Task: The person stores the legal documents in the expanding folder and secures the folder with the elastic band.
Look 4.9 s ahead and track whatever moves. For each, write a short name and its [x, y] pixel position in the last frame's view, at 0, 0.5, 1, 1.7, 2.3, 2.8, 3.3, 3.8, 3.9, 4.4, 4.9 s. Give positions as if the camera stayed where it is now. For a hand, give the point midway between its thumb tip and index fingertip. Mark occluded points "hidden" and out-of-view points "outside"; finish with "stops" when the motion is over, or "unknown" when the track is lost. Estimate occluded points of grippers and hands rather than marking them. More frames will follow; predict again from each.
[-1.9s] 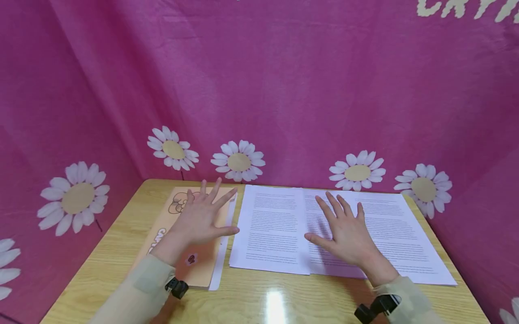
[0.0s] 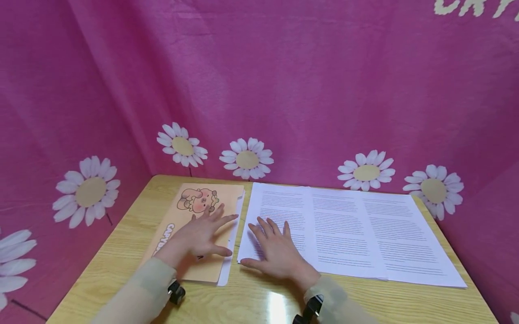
left hand: [240, 230] [240, 233] [239, 234] [236, 231] [228, 220] [220, 209] [212, 209] [198, 200] stops
right hand: [250, 237] [238, 240] stops

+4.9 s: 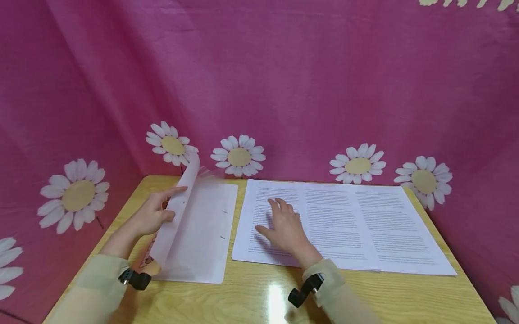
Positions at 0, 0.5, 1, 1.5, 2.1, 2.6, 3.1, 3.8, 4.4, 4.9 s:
stack of printed white documents: [275, 221] [275, 221] [276, 221] [278, 220] [277, 221] [277, 221] [278, 223] [279, 222] [276, 207] [255, 200]
right hand: [265, 211] [297, 208] [302, 214] [304, 217] [302, 217] [303, 210] [305, 213] [304, 213] [304, 199] [286, 192]

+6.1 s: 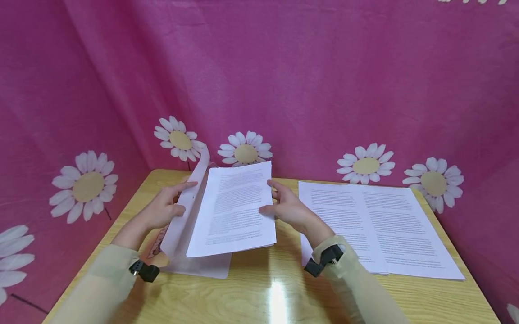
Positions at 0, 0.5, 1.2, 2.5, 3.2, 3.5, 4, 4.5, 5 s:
stack of printed white documents: [236, 209] [224, 208] [216, 209] [214, 209] stops
right hand: [266, 193] [251, 194] [240, 196] [240, 200] [231, 197] [236, 197] [229, 200] [222, 204] [230, 207]

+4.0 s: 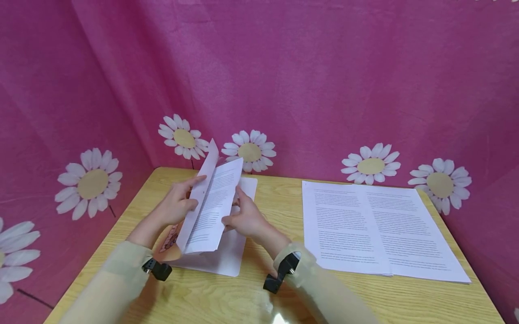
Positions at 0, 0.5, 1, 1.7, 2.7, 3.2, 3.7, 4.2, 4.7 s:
right hand: [232, 199] [225, 203] [233, 206] [284, 206] [354, 208] [361, 212] [364, 214] [364, 217] [362, 219]

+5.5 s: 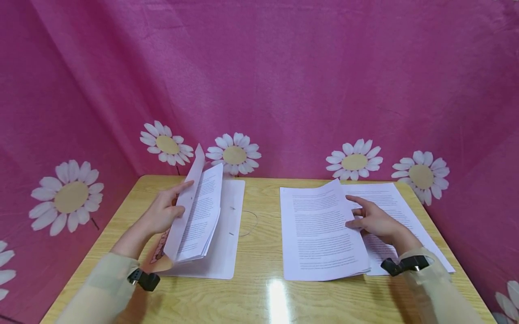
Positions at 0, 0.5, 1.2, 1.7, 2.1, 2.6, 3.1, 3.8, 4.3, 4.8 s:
stack of printed white documents: [320, 229] [313, 216] [277, 205] [258, 206] [256, 199] [246, 204] [237, 208] [232, 213] [231, 215] [228, 215]
right hand: [344, 207] [339, 194] [307, 182] [289, 182] [286, 175] [276, 180] [265, 186] [254, 194] [252, 199] [244, 199]

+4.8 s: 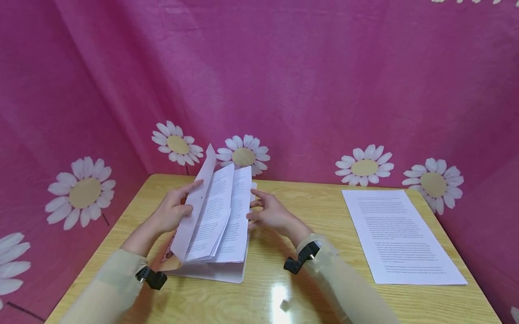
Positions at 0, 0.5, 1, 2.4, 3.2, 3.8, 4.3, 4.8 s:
right hand: [252, 200] [246, 201] [242, 203] [293, 206] [390, 215] [415, 223] [420, 225] [409, 227]

